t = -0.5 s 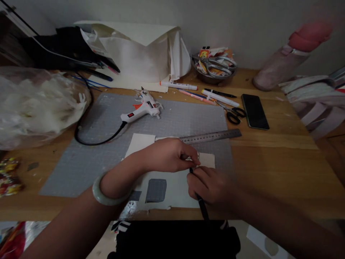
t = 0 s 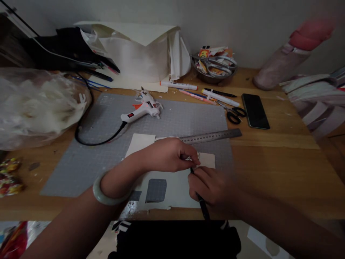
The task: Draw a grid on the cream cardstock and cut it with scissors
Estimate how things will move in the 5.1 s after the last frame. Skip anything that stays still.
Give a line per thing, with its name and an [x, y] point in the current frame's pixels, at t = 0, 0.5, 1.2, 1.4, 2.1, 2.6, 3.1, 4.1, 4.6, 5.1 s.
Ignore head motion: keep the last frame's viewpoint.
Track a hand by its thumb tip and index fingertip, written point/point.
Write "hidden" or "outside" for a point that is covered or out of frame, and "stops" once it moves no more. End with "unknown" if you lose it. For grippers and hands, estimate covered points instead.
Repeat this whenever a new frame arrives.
black marker pen: [201, 200] [233, 155] [241, 146] [241, 146] [241, 146] [232, 144] [221, 148] [221, 148] [221, 149] [237, 186]
right hand: [194, 181]/[195, 191] [220, 146]/[215, 159] [227, 138]/[224, 150] [226, 138]/[223, 150] [226, 138]/[224, 149] [217, 138]/[217, 148] [205, 144]/[208, 156] [205, 146]/[208, 158] [205, 147]/[208, 158] [210, 181]/[212, 189]

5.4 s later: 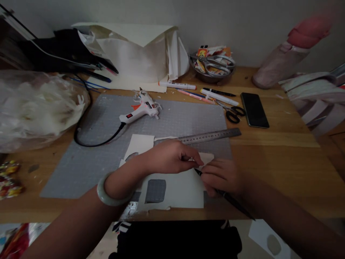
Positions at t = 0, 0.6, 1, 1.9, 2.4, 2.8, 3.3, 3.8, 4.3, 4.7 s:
black marker pen: [224, 194] [217, 200] [219, 199] [221, 193] [214, 152] [209, 123] [206, 133] [202, 134] [202, 134] [205, 132]
right hand: [203, 183]/[203, 184] [197, 186]/[199, 182] [199, 186]/[200, 182] [203, 179]/[202, 181] unknown

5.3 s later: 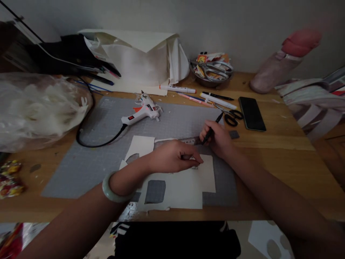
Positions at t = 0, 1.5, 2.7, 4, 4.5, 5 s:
black marker pen: [212, 128] [207, 131] [203, 136] [272, 141] [224, 194] [220, 196]
right hand: [204, 122]/[209, 131] [198, 127]/[201, 137] [191, 141]/[200, 148] [262, 130]/[245, 136] [196, 183]/[207, 193] [202, 179]/[202, 188]

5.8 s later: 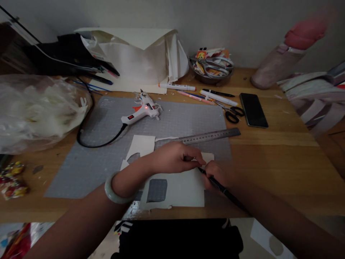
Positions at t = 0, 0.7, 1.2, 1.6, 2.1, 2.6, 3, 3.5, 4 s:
black marker pen: [223, 191] [230, 171] [230, 165] [236, 151] [237, 149] [232, 145] [222, 135] [218, 148] [213, 156]
black pen cap: hidden hidden hidden hidden hidden [192, 126] [185, 121] [187, 124] [192, 133]
left hand: [198, 165]/[204, 169] [199, 166]/[203, 168] [199, 165]/[204, 168] [197, 163]/[201, 165] [186, 139]/[188, 139] [186, 127]/[187, 126] [184, 120]/[178, 121] [180, 119]/[177, 122] [191, 125]/[184, 129]
right hand: [205, 178]/[210, 187] [207, 165]/[210, 169] [207, 163]/[210, 166] [215, 149]/[222, 154] [217, 146]/[224, 152] [215, 142]/[217, 149] [213, 131]/[207, 132] [206, 131]/[215, 151] [198, 146]/[214, 165]

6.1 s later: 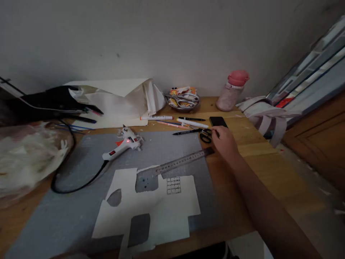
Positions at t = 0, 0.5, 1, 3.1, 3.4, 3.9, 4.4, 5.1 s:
cream cardstock sheet with cutouts: [148, 204] [148, 204] [150, 205] [160, 151] [165, 150] [176, 150] [169, 155] [149, 145]
black-handled scissors: [204, 133] [207, 137] [215, 126] [199, 157] [197, 148] [215, 144] [210, 152] [184, 163]
right hand: [211, 132]/[207, 132] [207, 139]/[210, 138] [216, 132]/[215, 128] [185, 161]/[191, 155] [192, 146]/[188, 150] [200, 142]/[205, 144] [193, 150]/[196, 150] [191, 181]/[168, 176]

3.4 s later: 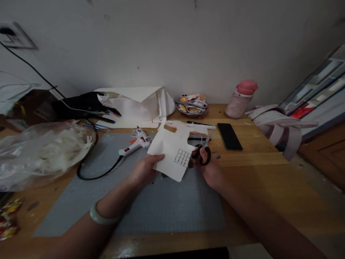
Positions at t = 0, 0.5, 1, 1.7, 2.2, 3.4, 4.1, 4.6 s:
cream cardstock sheet with cutouts: [174, 150] [186, 150] [179, 155] [162, 144] [157, 139] [165, 144] [165, 143] [167, 141]
black-handled scissors: [204, 150] [222, 148] [217, 154] [191, 162] [185, 161] stops
left hand: [168, 154]/[170, 149] [161, 154]/[178, 146] [183, 173]/[184, 179] [166, 157]/[167, 162] [158, 154]/[159, 151] [163, 160]/[160, 163] [162, 157]/[161, 159] [164, 155]/[161, 165]
right hand: [199, 147]/[195, 151] [207, 145]/[212, 147] [200, 152]/[203, 152] [197, 177]/[176, 173] [190, 162]/[178, 177] [185, 164]/[178, 178] [184, 161]/[180, 176] [183, 160]/[179, 174]

